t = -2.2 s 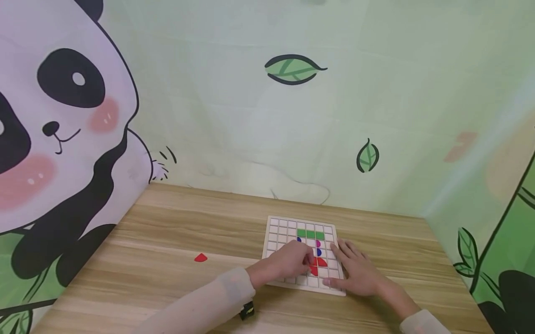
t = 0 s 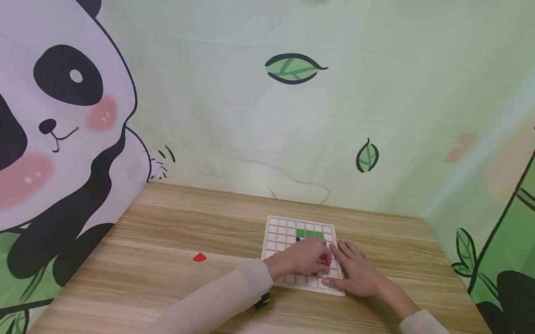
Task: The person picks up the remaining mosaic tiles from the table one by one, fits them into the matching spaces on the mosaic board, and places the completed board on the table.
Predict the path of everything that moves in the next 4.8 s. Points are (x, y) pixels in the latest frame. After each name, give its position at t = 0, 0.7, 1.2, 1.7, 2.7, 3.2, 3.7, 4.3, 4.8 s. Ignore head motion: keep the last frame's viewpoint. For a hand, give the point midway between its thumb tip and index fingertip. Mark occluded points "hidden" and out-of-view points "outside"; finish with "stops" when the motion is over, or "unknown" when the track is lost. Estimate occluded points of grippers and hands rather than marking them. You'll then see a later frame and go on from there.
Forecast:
left hand: (320, 260) (318, 256) (318, 256) (317, 255) (250, 231) (219, 236) (206, 245) (203, 248) (203, 250)

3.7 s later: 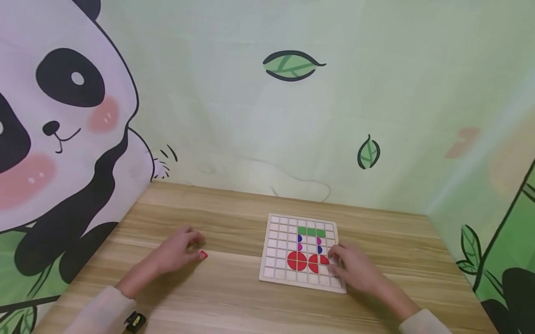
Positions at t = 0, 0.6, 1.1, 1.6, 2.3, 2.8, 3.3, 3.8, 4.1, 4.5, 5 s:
red quarter-circle mosaic tile: (203, 255) (203, 255) (202, 255) (202, 255) (203, 256) (203, 255) (203, 256) (222, 261) (253, 261) (285, 258) (312, 263)
left hand: (208, 243) (205, 246) (205, 248) (205, 248) (204, 248) (206, 249) (207, 251) (225, 251) (253, 253) (284, 250) (308, 252)

